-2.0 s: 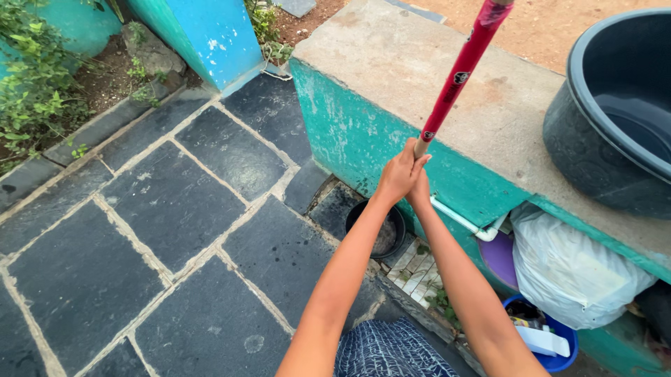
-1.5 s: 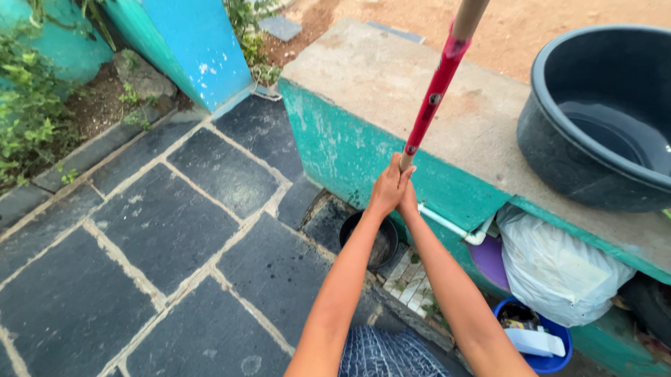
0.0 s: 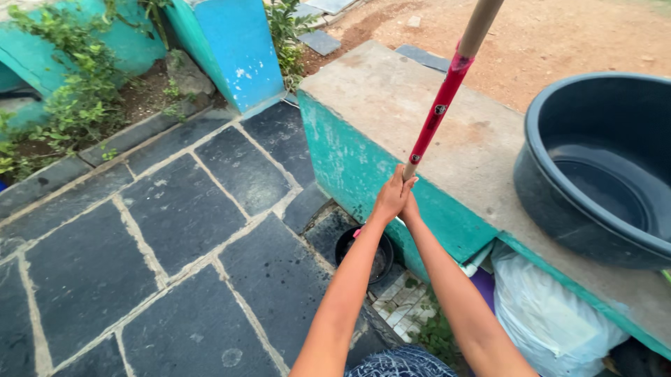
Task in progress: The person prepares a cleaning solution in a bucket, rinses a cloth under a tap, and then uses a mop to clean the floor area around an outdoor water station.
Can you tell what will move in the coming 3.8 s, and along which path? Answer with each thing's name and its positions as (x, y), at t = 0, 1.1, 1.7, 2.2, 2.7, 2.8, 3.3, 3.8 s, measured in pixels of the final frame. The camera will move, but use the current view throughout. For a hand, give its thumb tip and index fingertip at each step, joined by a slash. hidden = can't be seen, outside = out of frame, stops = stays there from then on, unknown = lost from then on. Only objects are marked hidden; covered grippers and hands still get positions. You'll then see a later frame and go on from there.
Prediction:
mop with red handle: (407, 174) (479, 331) stops
left hand: (415, 178)/(407, 170) (537, 289)/(541, 271) outside outside outside outside outside outside
right hand: (385, 188)/(387, 174) (543, 292)/(585, 289) outside outside outside outside outside outside

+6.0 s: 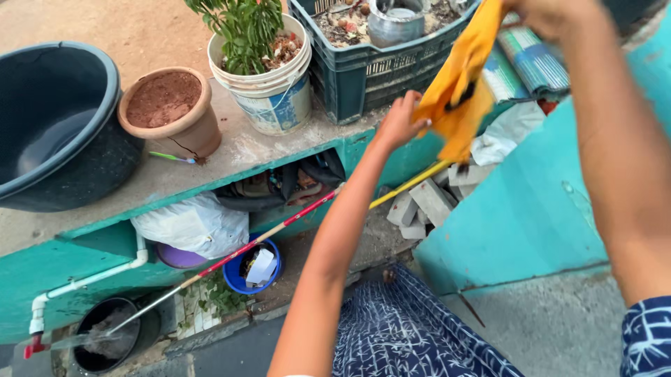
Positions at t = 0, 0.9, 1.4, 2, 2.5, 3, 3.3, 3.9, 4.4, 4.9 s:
orange cloth: (461, 89) (395, 152) (324, 181) (395, 233) (334, 234) (213, 230) (247, 318) outside outside outside
left hand: (431, 124)/(422, 96) (340, 148)/(336, 155) (294, 144)/(302, 150) (260, 216)/(262, 218) (309, 226)/(290, 219) (146, 259)/(122, 242) (237, 341)/(224, 336) outside outside outside
right hand: outside/(478, 4) (437, 121)/(455, 99) (342, 171)/(339, 165) (360, 207)/(350, 208) (312, 212)/(300, 208) (225, 180)/(201, 179) (235, 278)/(218, 269) (118, 297)/(63, 303) (228, 351)/(225, 358) outside

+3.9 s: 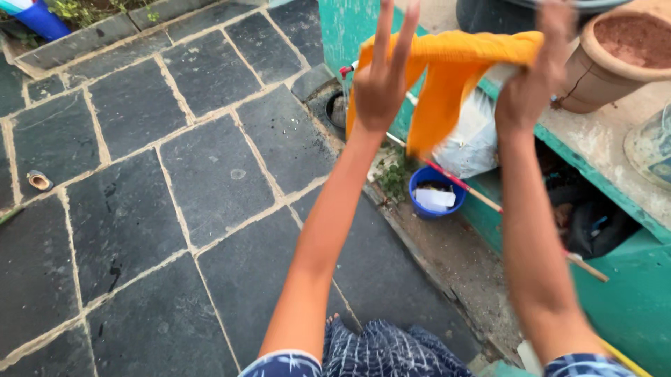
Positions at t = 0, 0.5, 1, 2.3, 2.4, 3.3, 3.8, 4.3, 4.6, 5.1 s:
orange cloth: (446, 79) (371, 244) (352, 150) (299, 53) (293, 33) outside outside outside outside outside
left hand: (388, 71)/(406, 38) (353, 184)/(354, 175) (328, 141)/(322, 133) (275, 54)/(269, 38) (279, 34)/(275, 14) outside outside outside (345, 12)/(338, 3) (343, 65)/(340, 65)
right hand: (489, 96)/(488, 64) (409, 195)/(400, 194) (368, 142)/(368, 132) (319, 14)/(326, 4) (301, 13)/(305, 5) outside outside outside outside outside

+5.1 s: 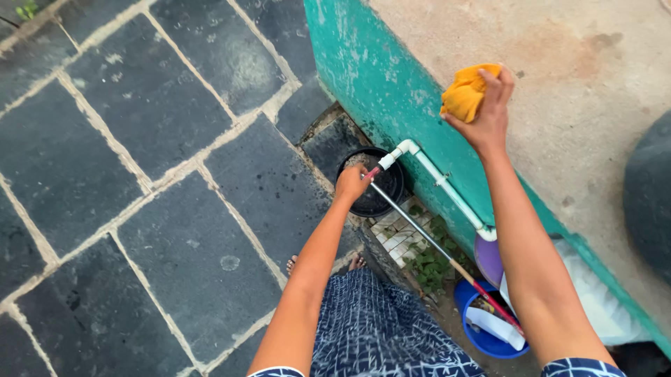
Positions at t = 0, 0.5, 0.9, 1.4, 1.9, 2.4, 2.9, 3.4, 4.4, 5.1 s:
mop with red handle: (459, 269) (459, 269) (459, 269) (459, 269) (459, 269) (459, 269) (459, 269) (459, 269) (384, 286) (221, 188)
orange cloth: (468, 92) (457, 94) (456, 97) (454, 99) (453, 104) (411, 208) (404, 182) (406, 187) (293, 226) (97, 176)
small black bucket: (373, 183) (373, 183) (373, 183) (373, 183) (373, 183) (373, 183) (376, 180) (379, 182) (258, 237) (76, 217)
left hand: (372, 179)/(365, 174) (372, 176)/(365, 180) (375, 175)/(366, 182) (373, 180)/(369, 183) (371, 176)/(374, 190) (345, 215)/(343, 216) (350, 212)/(338, 199) (350, 211)/(347, 202) (240, 279)/(235, 273) (68, 262)/(65, 262)
right hand: (444, 116)/(484, 74) (440, 111)/(459, 81) (439, 109)/(457, 82) (440, 112)/(452, 86) (439, 117)/(449, 100) (409, 205)/(423, 196) (399, 187)/(405, 176) (401, 187)/(407, 176) (286, 226)/(295, 206) (80, 179)/(91, 167)

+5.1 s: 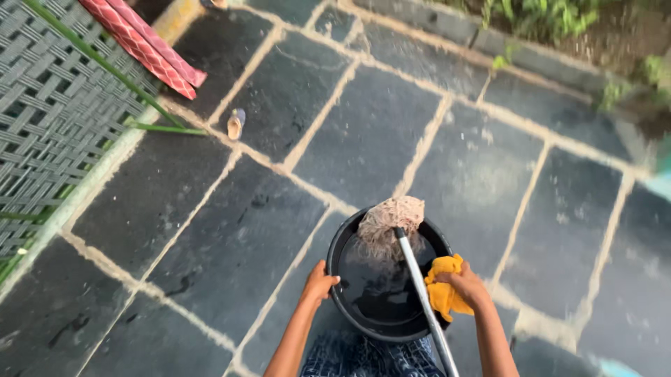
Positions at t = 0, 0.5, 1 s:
mop with red handle: (435, 330) (404, 183) (320, 51)
orange cloth: (448, 287) (394, 134) (312, 19)
small black bucket: (389, 272) (344, 142) (270, 38)
left hand: (338, 277)/(333, 269) (303, 167)/(298, 162) (232, 65)/(227, 67)
right hand: (439, 276)/(446, 266) (382, 126)/(390, 118) (298, 8)/(306, 4)

